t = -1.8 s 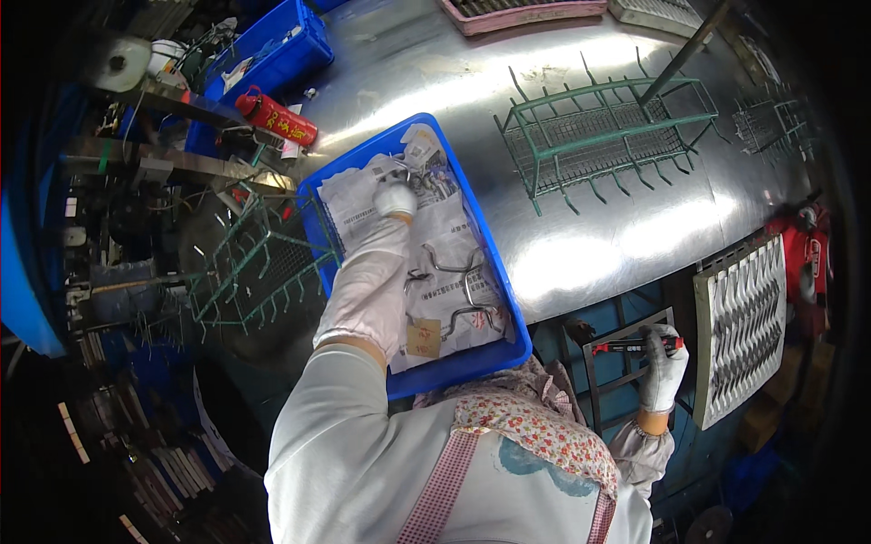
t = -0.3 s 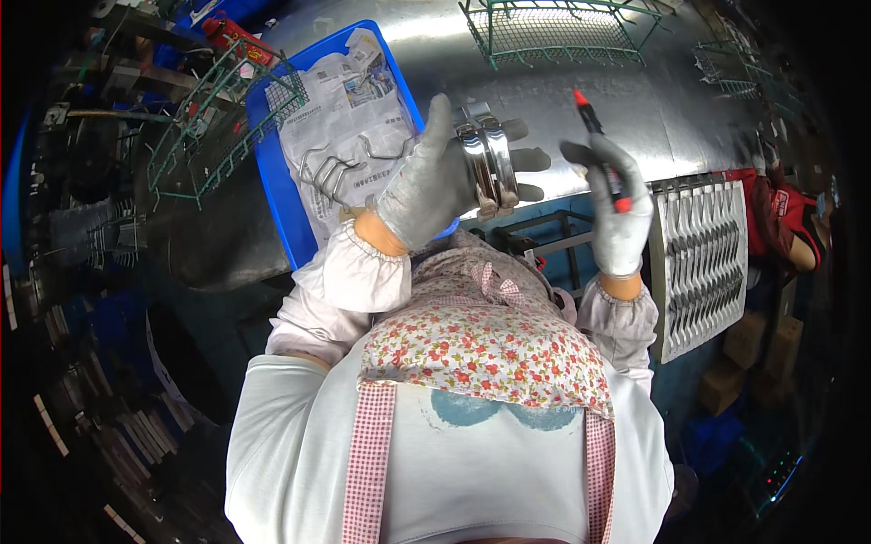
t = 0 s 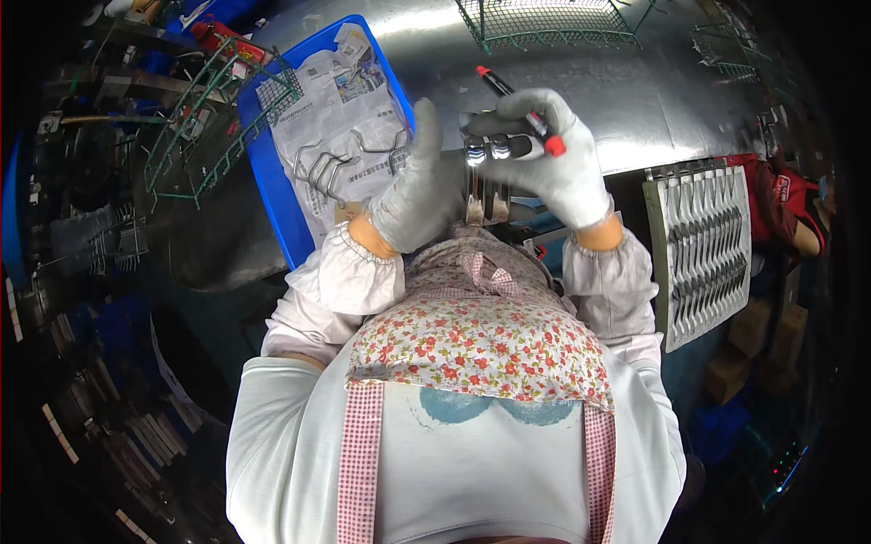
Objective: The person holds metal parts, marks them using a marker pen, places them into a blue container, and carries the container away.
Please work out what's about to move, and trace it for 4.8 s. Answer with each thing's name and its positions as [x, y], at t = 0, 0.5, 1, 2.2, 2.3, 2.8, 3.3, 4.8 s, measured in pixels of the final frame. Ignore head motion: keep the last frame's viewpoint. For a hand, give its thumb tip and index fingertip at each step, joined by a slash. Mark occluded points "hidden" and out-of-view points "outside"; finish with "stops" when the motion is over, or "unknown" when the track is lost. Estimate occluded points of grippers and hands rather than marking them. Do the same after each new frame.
black and red marker pen: [520, 109] [514, 108] [543, 95] [501, 154] [490, 156] [513, 114] [427, 160] [471, 196]
pair of shiny metal handles: [489, 174] [461, 166] [430, 165] [416, 200] [415, 206] [413, 217] [428, 240] [366, 225]
left hand: [415, 100]/[521, 138] [493, 214]/[505, 178] [466, 208]/[476, 176] [442, 261]/[454, 221] [443, 266]/[454, 226] [437, 272]/[448, 235] [428, 267]/[423, 225] [391, 292]/[415, 247]
right hand: [490, 157]/[499, 105] [513, 123]/[505, 93] [568, 111]/[546, 63] [500, 138]/[487, 116] [490, 134]/[477, 114] [549, 103]/[524, 72] [432, 182]/[408, 159] [492, 184]/[491, 149]

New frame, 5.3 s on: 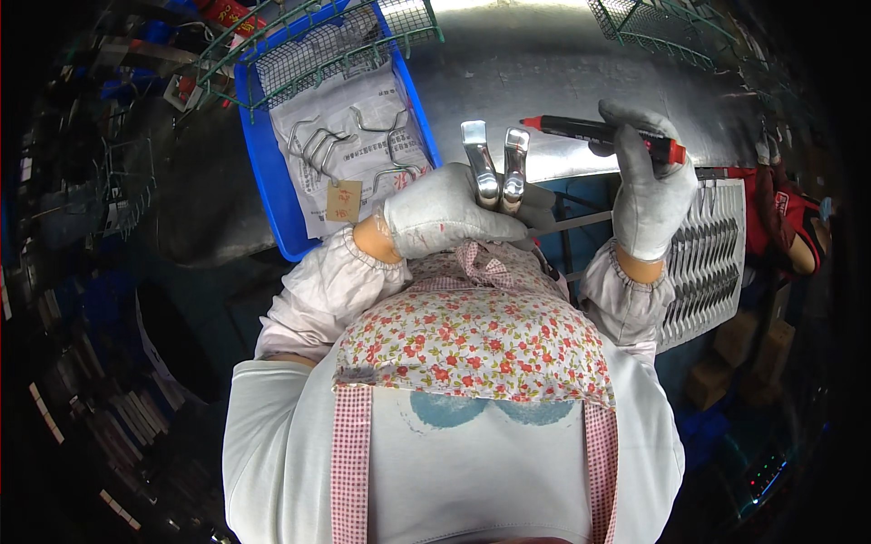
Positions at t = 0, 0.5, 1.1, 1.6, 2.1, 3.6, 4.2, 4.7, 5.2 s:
black and red marker pen: [603, 135] [566, 100] [508, 98] [474, 86] [586, 66] [563, 113] [625, 166] [587, 161] [611, 170]
pair of shiny metal handles: [497, 166] [490, 168] [526, 184] [512, 154] [505, 143] [500, 153] [470, 180] [476, 176] [412, 142]
left hand: [518, 235]/[535, 201] [516, 240]/[536, 213] [501, 239]/[502, 216] [514, 150]/[557, 181] [517, 164]/[546, 169] [509, 175]/[545, 189] [487, 223]/[519, 188] [497, 215]/[529, 183] [420, 83]/[473, 94]
right hand: [605, 126]/[608, 101] [565, 103]/[552, 79] [530, 128]/[504, 85] [509, 80]/[474, 68] [629, 78]/[596, 52] [599, 84]/[583, 63] [683, 170]/[661, 127] [601, 152]/[595, 120] [662, 174]/[637, 127]

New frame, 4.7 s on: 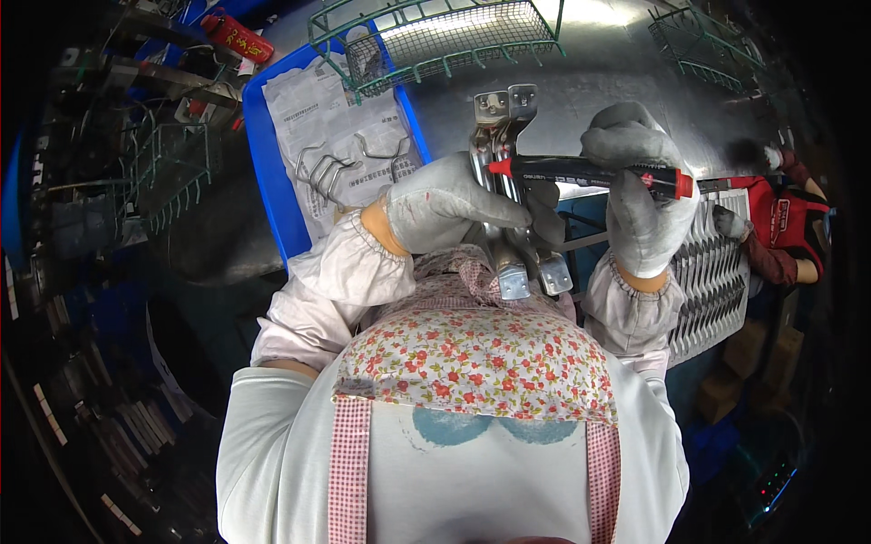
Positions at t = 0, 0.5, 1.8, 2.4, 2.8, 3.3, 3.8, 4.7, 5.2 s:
black and red marker pen: [592, 173] [609, 178] [586, 171] [575, 213] [528, 209] [509, 219] [581, 246] [562, 217] [489, 211]
pair of shiny metal handles: [506, 188] [461, 158] [483, 148] [453, 157] [423, 143] [409, 140] [338, 223] [367, 197] [368, 195]
blue plastic bin lined with newspaper: [338, 150] [338, 150] [338, 150] [338, 150] [338, 150] [338, 150] [338, 150] [328, 169] [328, 169]
left hand: [525, 217]/[547, 193] [471, 114]/[504, 122] [472, 143]/[500, 95] [422, 150]/[451, 89] [396, 141]/[410, 87] [382, 134]/[395, 87] [334, 194]/[339, 200] [241, 199]/[243, 206] [269, 248]/[273, 249]
right hand: [602, 166]/[597, 142] [645, 179]/[628, 146] [550, 148]/[547, 127] [550, 186]/[551, 171] [527, 192]/[522, 176] [507, 204]/[503, 192] [595, 232]/[595, 226] [557, 219]/[544, 193] [481, 224]/[474, 211]

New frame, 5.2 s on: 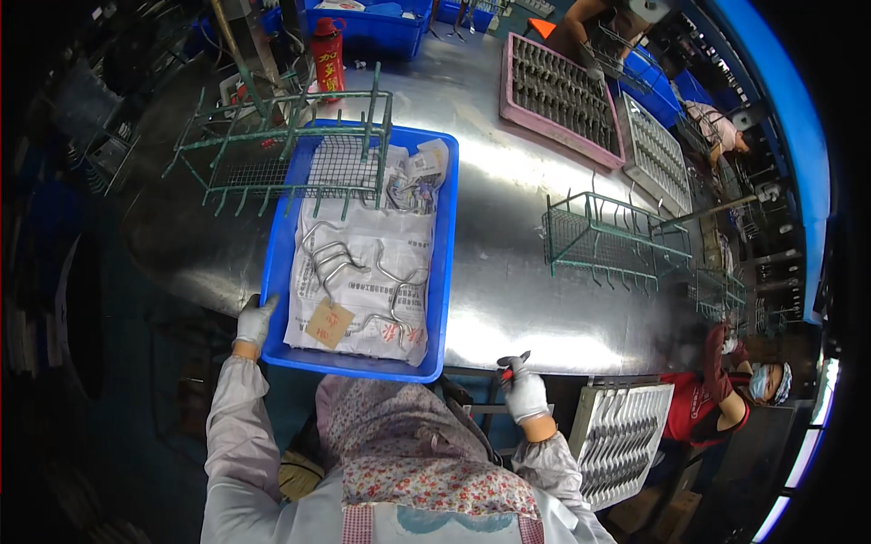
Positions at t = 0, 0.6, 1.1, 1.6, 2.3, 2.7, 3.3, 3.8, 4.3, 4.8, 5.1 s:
black and red marker pen: [514, 367] [517, 368] [526, 365] [525, 342] [529, 338] [483, 423] [485, 429] [479, 440] [473, 461] hidden hidden
pair of shiny metal handles: [396, 302] [476, 295] [480, 282] [450, 262] [464, 269] [448, 314] [455, 319] [457, 317] [469, 338] [456, 374] [434, 407]
blue plastic bin lined with newspaper: [365, 253] [410, 274] [433, 283] [420, 274] [420, 275] [413, 297] [422, 295] [426, 298] [436, 314] [423, 281] [458, 296]
left hand: [272, 296]/[268, 297] [412, 407]/[412, 393] [328, 213]/[308, 208] [455, 182]/[452, 173] [393, 164]/[384, 158] [407, 182]/[394, 178] [384, 169]/[366, 168] [404, 155]/[387, 165] [402, 177]/[395, 185] [484, 203]/[481, 217] [534, 240]/[527, 251]
right hand: [503, 375]/[502, 362] [499, 360]/[521, 361] [511, 356]/[533, 361] [504, 331]/[517, 335] [513, 326]/[521, 333] [472, 392]/[479, 408] [474, 403]/[478, 420] [473, 399]/[474, 416] [483, 424]/[481, 446] [349, 395]/[341, 443] [339, 353]/[307, 388]

